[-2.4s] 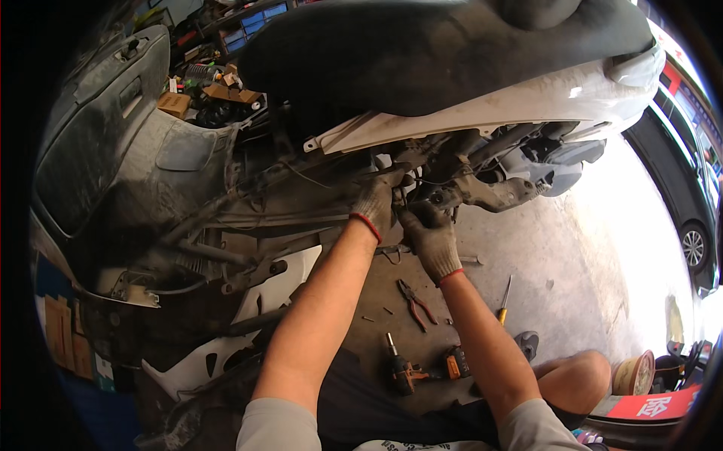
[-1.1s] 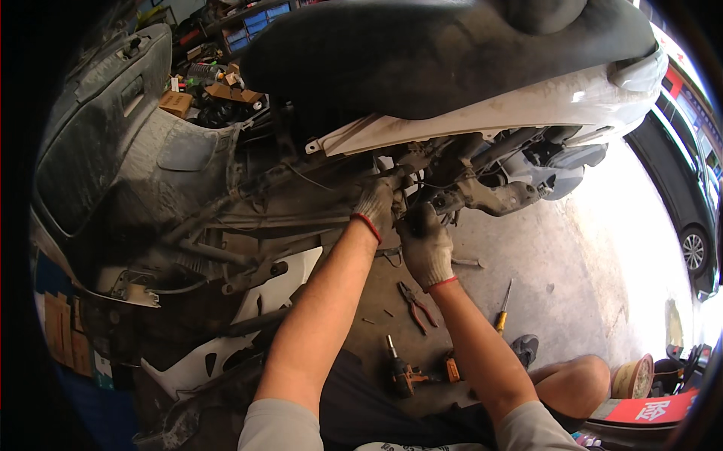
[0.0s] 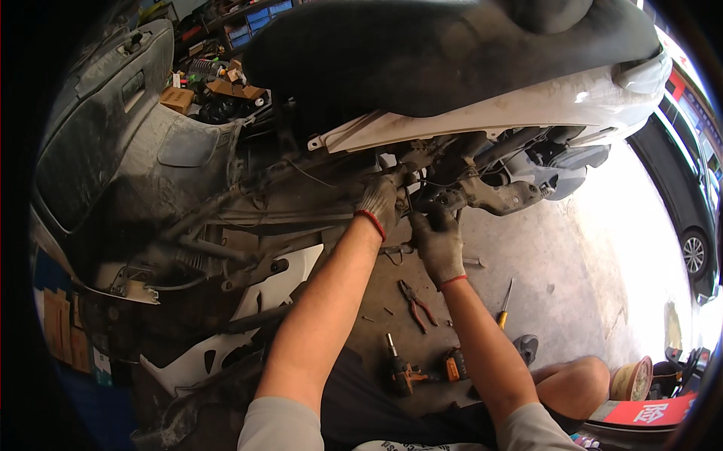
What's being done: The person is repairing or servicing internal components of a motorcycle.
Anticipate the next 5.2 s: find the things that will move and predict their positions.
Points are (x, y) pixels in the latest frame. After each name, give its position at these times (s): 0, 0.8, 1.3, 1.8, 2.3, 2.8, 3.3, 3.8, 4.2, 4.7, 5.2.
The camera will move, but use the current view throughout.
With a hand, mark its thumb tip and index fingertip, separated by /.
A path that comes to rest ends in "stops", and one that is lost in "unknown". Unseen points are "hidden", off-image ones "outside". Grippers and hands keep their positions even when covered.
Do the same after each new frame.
black L-shaped hex key: (408, 201) (412, 201) (417, 202) (419, 200) (408, 199) (405, 209) (445, 281) (470, 303) stops
grimy metal carburetor assembly: (413, 160) (413, 159) (409, 159) (406, 157) (406, 157) (408, 158) (406, 156) (400, 157) (393, 157) stops
left hand: (399, 171)/(410, 168) (396, 166)/(408, 166) (390, 166)/(394, 179) (387, 163)/(393, 180) (389, 163)/(393, 181) (392, 163)/(399, 168) (398, 162)/(399, 170) (395, 159)/(393, 176) (391, 160)/(378, 176) stops
right hand: (417, 210)/(419, 207) (417, 215)/(409, 214) (418, 219)/(396, 221) (415, 211)/(394, 217) (397, 213)/(394, 216) (404, 225)/(393, 232) (451, 296)/(451, 297) (437, 222)/(434, 217) (411, 196)/(410, 183) (407, 168)/(400, 168) (388, 177)/(384, 167)

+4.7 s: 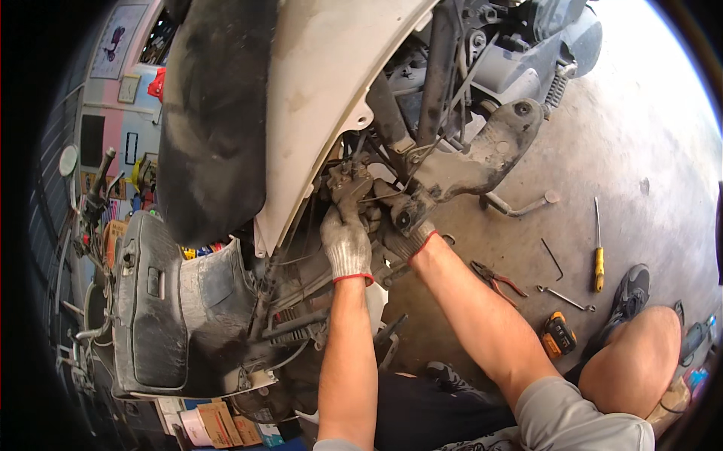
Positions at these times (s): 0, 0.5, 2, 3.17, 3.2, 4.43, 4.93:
left hand: (347, 191)/(359, 198) (345, 192)/(357, 203) (343, 193)/(353, 203) (346, 187)/(346, 187) (343, 187)/(344, 188) (339, 191)/(344, 209) (339, 190)/(347, 203)
right hand: (372, 183)/(367, 185) (370, 195)/(359, 189) (382, 200)/(378, 197) (372, 174)/(367, 178) (372, 174)/(366, 179) (383, 197)/(370, 193) (378, 177)/(368, 169)

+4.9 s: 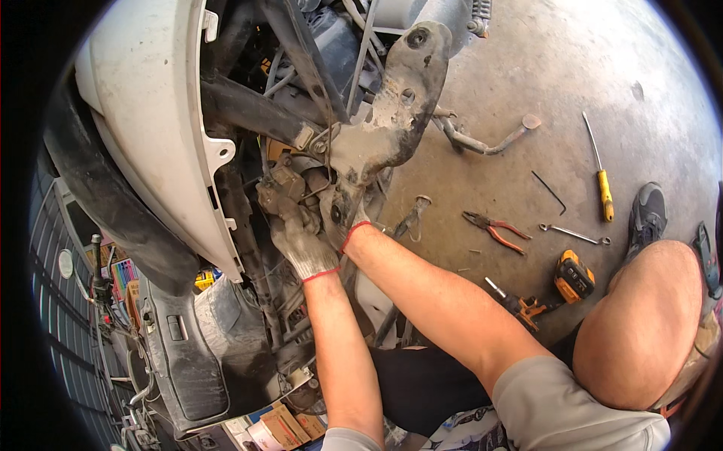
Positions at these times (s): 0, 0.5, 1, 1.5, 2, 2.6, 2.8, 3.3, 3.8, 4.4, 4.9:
red-handled pliers: (494, 228) (494, 228) (494, 228) (492, 223) (459, 239) (370, 227) (364, 221) (362, 221) (362, 225) (326, 257) (358, 228)
grimy metal carburetor assembly: (281, 191) (283, 190) (278, 196) (284, 182) (286, 191) (288, 187) (286, 190) (286, 189) (291, 188) (252, 213) (279, 197)
left hand: (282, 199)/(297, 206) (284, 198)/(299, 211) (279, 201)/(293, 217) (291, 191)/(295, 203) (287, 192)/(297, 201) (288, 194)/(311, 187) (283, 195)/(308, 180) (283, 191)/(316, 178) (285, 190)/(313, 174) (298, 210)/(311, 203) (295, 195)/(314, 186)
right hand: (320, 168)/(306, 164) (332, 166)/(308, 164) (341, 182)/(327, 182) (504, 222)/(506, 215) (462, 240)/(456, 249) (366, 250)/(375, 256) (363, 243)/(375, 252) (358, 241)/(370, 242) (354, 252)/(355, 239) (346, 266)/(348, 251) (360, 252)/(360, 239)

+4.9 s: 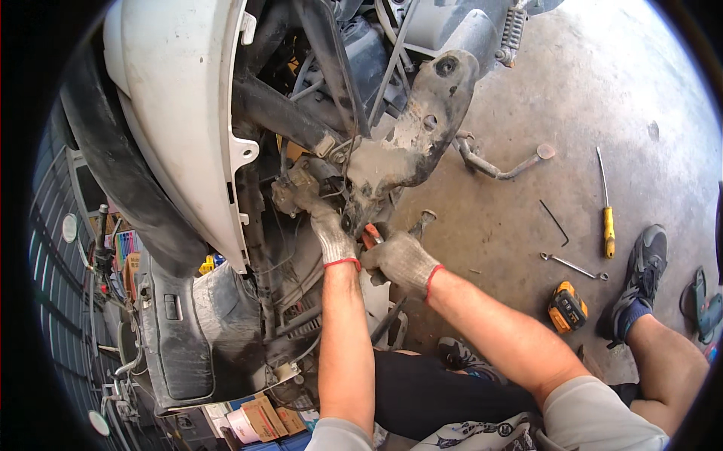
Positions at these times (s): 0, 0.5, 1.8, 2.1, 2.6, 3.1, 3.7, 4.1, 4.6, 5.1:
red-handled pliers: (369, 233) (375, 236) (364, 238) (340, 239) (372, 237) (365, 245) (359, 246) (359, 243) (360, 236) (375, 235)
grimy metal carburetor assembly: (296, 192) (307, 189) stops
right hand: (369, 257)/(370, 244) (374, 258)/(382, 256) (364, 246)/(371, 238) (352, 246)/(350, 250) (372, 245)/(377, 229) (367, 247)/(371, 251) (367, 257)/(368, 254) (362, 254)/(361, 250) (358, 246)/(364, 237) (373, 243)/(380, 226)

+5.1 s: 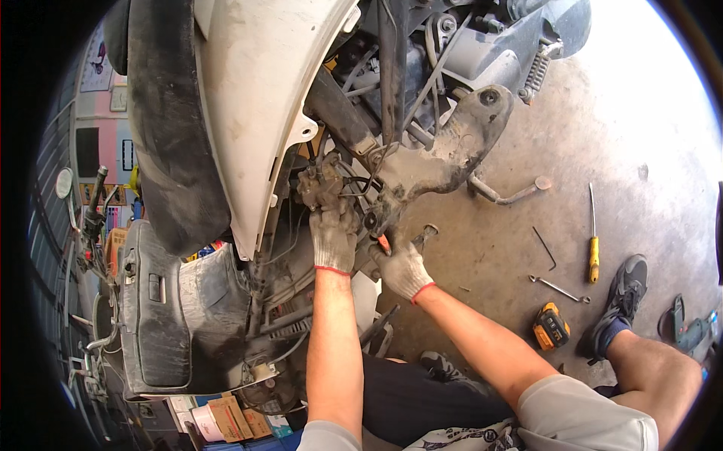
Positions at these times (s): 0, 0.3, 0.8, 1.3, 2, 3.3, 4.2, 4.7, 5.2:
red-handled pliers: (382, 241) (360, 242) (384, 240) (376, 246) (379, 245) (367, 240) (412, 252) (538, 258) (541, 260)
grimy metal carburetor assembly: (321, 185) (317, 187) (320, 187) (319, 188) (320, 186) (318, 185) (324, 180) (345, 165) (353, 157)
left hand: (329, 190)/(339, 198) (322, 193)/(341, 204) (321, 195)/(338, 186) (324, 193)/(339, 191) (324, 191)/(339, 198) (323, 191)/(338, 188) (325, 183)/(348, 189) (340, 167)/(364, 173) (349, 160)/(366, 153)
right hand: (373, 251)/(379, 235) (355, 251)/(360, 244) (372, 251)/(378, 240) (359, 253)/(362, 253) (372, 257)/(380, 260) (356, 261)/(359, 256) (415, 281)/(419, 266) (539, 260)/(543, 246) (349, 194)/(355, 189)

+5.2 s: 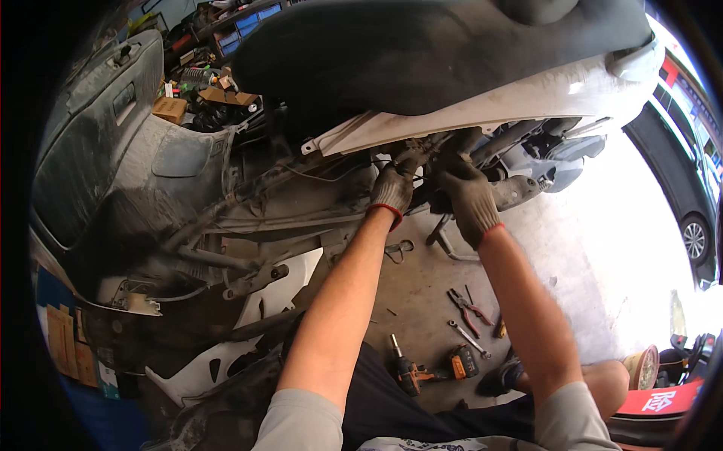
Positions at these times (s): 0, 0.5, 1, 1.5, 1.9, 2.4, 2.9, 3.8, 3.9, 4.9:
left hand: (415, 157)/(413, 163) (421, 163)/(422, 160) (418, 170)/(428, 160) (422, 159)/(423, 155) (412, 163)/(411, 165) (409, 182)/(408, 173) (419, 187)/(413, 186) (401, 162)/(405, 167) (402, 161)/(406, 168) (399, 152)/(399, 176)
right hand: (444, 174)/(437, 175) (440, 139)/(439, 139) (430, 150)/(442, 138) (441, 150)/(443, 145) (434, 150)/(435, 138) (434, 146)/(438, 141) (420, 138)/(434, 142) (420, 135)/(431, 136) (419, 135)/(431, 135) (412, 153)/(433, 141)

